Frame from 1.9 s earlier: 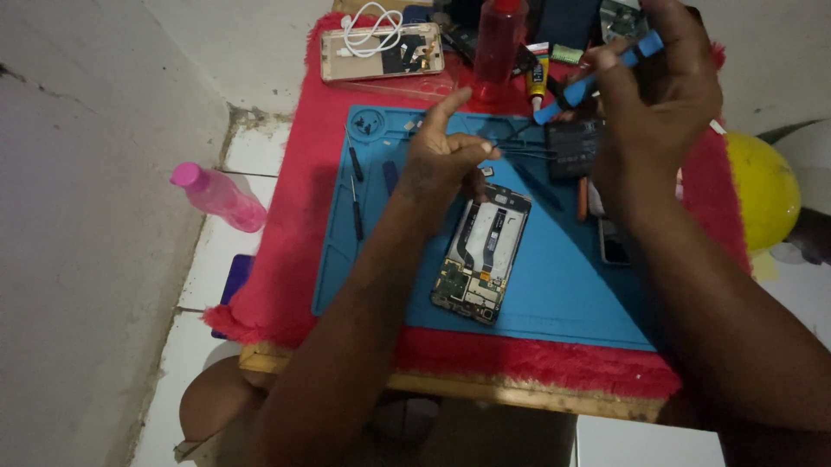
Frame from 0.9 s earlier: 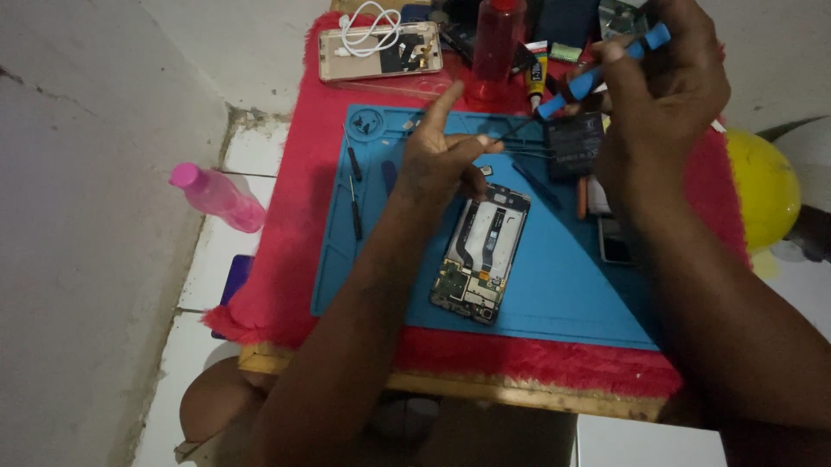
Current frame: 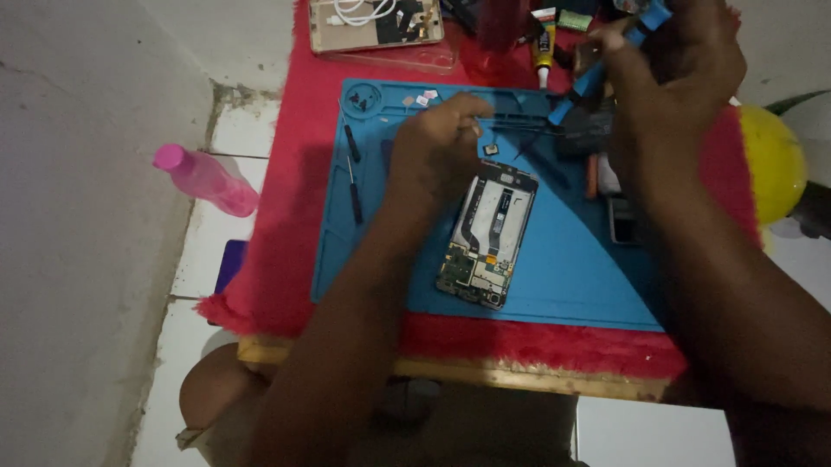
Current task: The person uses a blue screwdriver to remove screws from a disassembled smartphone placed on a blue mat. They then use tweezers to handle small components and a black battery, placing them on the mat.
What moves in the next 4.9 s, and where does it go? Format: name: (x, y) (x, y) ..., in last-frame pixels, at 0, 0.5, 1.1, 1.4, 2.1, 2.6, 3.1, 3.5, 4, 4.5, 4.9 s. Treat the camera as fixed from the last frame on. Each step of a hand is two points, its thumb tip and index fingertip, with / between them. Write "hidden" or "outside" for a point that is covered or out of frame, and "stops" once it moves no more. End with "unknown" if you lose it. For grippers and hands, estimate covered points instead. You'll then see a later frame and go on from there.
blue screwdriver: (595, 74) (574, 92) (563, 95) (577, 84) (609, 57) (615, 55) (642, 37) (653, 31) (653, 36) (652, 42) (635, 51)
disassembled smartphone: (487, 235) (487, 235) (487, 235) (487, 235) (487, 230) (501, 210) (489, 192) (497, 180) (497, 179) (503, 185) (507, 194)
left hand: (465, 118)/(490, 112) (464, 142)/(485, 143) (469, 150)/(484, 151) (499, 181)/(486, 136) (519, 236)/(510, 118) (523, 239)/(518, 112) (511, 176)/(489, 96) (498, 137)/(504, 123) (492, 128)/(493, 96) (500, 134)/(506, 96) (498, 143)/(508, 95)
right hand: (610, 27)/(625, 8) (594, 44)/outside (580, 56)/(601, 7) (594, 39)/outside (634, 15)/outside (638, 14)/outside outside outside outside (702, 5)/outside (683, 11)/outside

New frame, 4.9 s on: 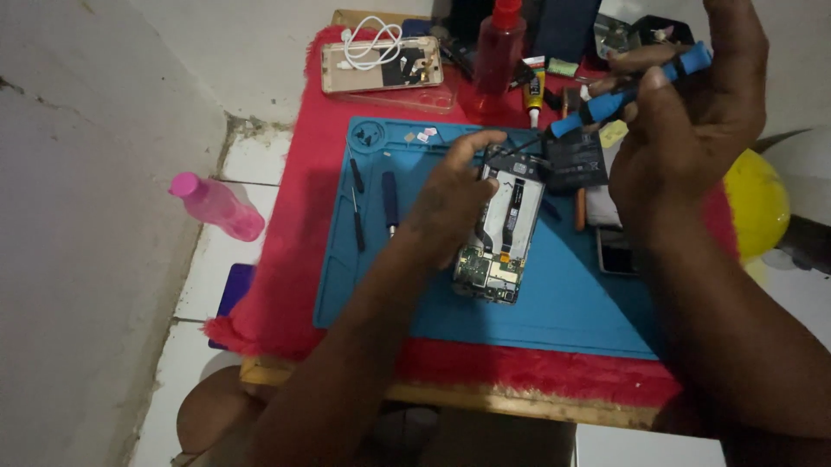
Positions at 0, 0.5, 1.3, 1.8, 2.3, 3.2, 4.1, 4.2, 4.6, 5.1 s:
blue screwdriver: (612, 102) (606, 107) (607, 108) (612, 105) (607, 109) (599, 113) (567, 140) (565, 141) (565, 140) (552, 153)
right hand: (652, 70)/outside (642, 77)/(699, 7) (647, 78)/(698, 9) (655, 74)/(704, 11) (643, 83)/(695, 18) (634, 88)/(678, 28) (570, 142)/(590, 96) (564, 151)/(581, 110) (570, 136)/(589, 93) (547, 165)/(573, 121)

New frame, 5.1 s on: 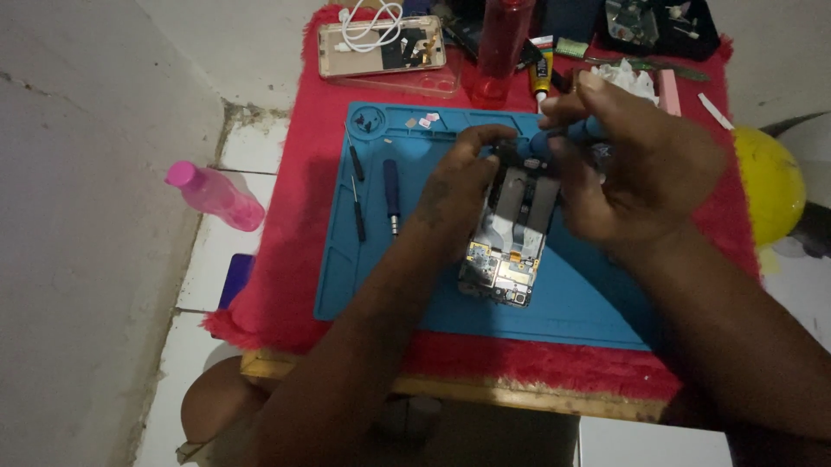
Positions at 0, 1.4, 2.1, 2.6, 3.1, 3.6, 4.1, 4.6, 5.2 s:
blue screwdriver: (564, 137) (529, 137) (528, 137) (522, 137) (518, 141) (538, 129) (533, 124) (536, 123) (539, 128)
left hand: (493, 159)/(514, 132) (494, 161)/(504, 149) (494, 155)/(499, 144) (492, 156)/(499, 143) (492, 154)/(495, 138) (475, 143)/(507, 157) (464, 139)/(504, 150) (465, 140)/(507, 159) (466, 138)/(500, 171)
right hand: (558, 150)/(588, 102) (534, 142)/(533, 94) (532, 143)/(526, 96) (526, 141)/(520, 90) (525, 144)/(515, 104) (542, 118)/(536, 75) (526, 117)/(529, 75) stops

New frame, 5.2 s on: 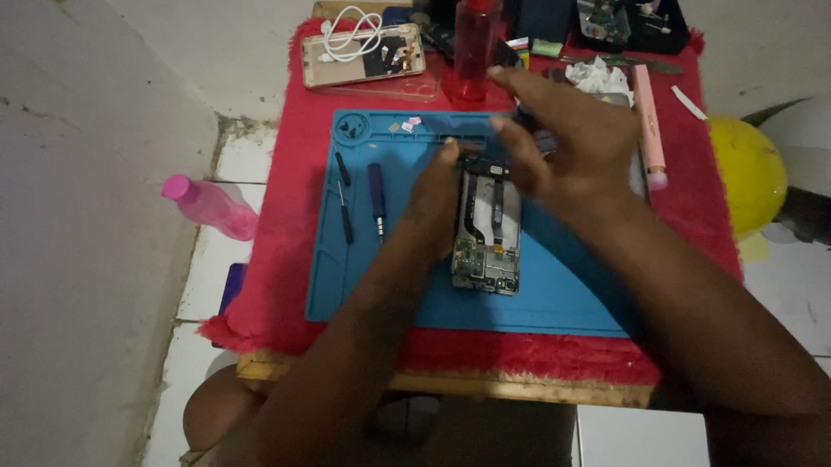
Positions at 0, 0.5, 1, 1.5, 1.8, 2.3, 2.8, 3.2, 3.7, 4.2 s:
right hand: (498, 121)/(498, 76) (495, 126)/(486, 91) (503, 126)/(496, 76) (493, 133)/(485, 88) (495, 126)/(492, 81) (501, 123)/(490, 67) (497, 118)/(493, 75) (489, 119)/(493, 76) (497, 119)/(500, 73) (489, 120)/(498, 68)

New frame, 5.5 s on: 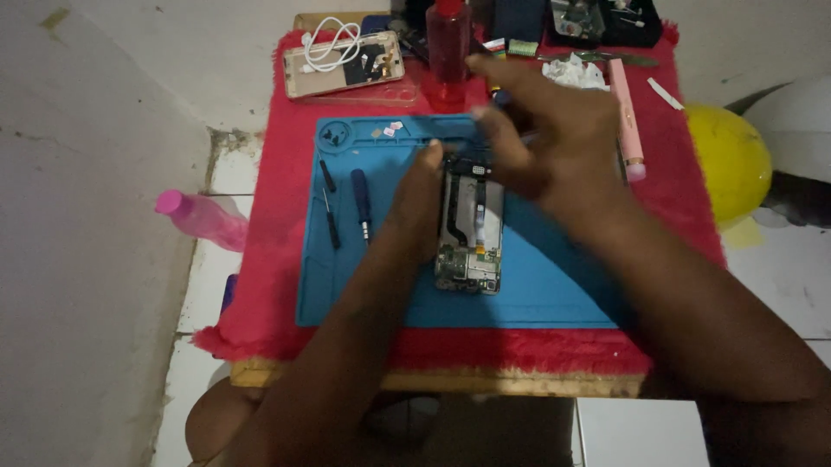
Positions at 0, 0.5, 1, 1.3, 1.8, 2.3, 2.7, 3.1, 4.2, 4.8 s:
blue screwdriver: (488, 114) (544, 88) (544, 93) (542, 85) (538, 88) (537, 87) (489, 109) (491, 112) (542, 87) (524, 85)
disassembled smartphone: (470, 224) (449, 231) (452, 254) stops
left hand: (430, 141)/(469, 170) (423, 138)/(429, 151) (446, 164)/(442, 186) (443, 163)/(434, 151) (434, 163)/(435, 160) (426, 132)/(428, 121) (382, 118)/(388, 98) (515, 191)/(536, 200) (444, 169)/(454, 155) (451, 180)/(438, 150)
right hand: (486, 104)/(479, 55) (564, 50)/(555, 16) (561, 61)/(550, 35) (560, 51)/(556, 38) (558, 51)/(557, 35) (556, 51)/(555, 41) (500, 81)/(502, 59) (505, 84)/(505, 71) (567, 53)/(562, 26) (555, 48)/(546, 25)

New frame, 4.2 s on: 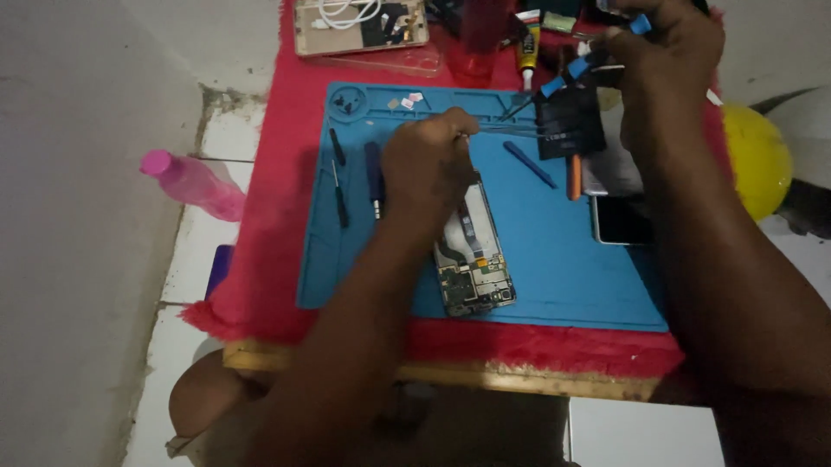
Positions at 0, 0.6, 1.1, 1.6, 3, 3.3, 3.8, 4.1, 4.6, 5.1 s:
blue screwdriver: (582, 65) (566, 60) (538, 92) (520, 103) (499, 120) (500, 119) (527, 92) (518, 105) (529, 96) (537, 98)
disassembled smartphone: (471, 243) (471, 243) (471, 243) (471, 243) (471, 243) (471, 243) (471, 243) (471, 243) (473, 237) (494, 230)
left hand: (463, 147)/(475, 133) (468, 160)/(457, 127) (459, 148)/(459, 161) (463, 155)/(459, 158) (465, 162)/(460, 156) (465, 161)/(460, 160) (445, 156)/(460, 156) (447, 177)/(458, 164) (441, 183)/(456, 160) (477, 176)/(481, 166)
right hand: (614, 28)/outside (607, 20)/outside (563, 46)/(551, 12) (538, 62)/(538, 26) (490, 112)/(492, 54) (492, 105)/(500, 53) (546, 55)/(552, 22) (528, 68)/(536, 20) (543, 60)/(553, 15) (541, 74)/(539, 27)

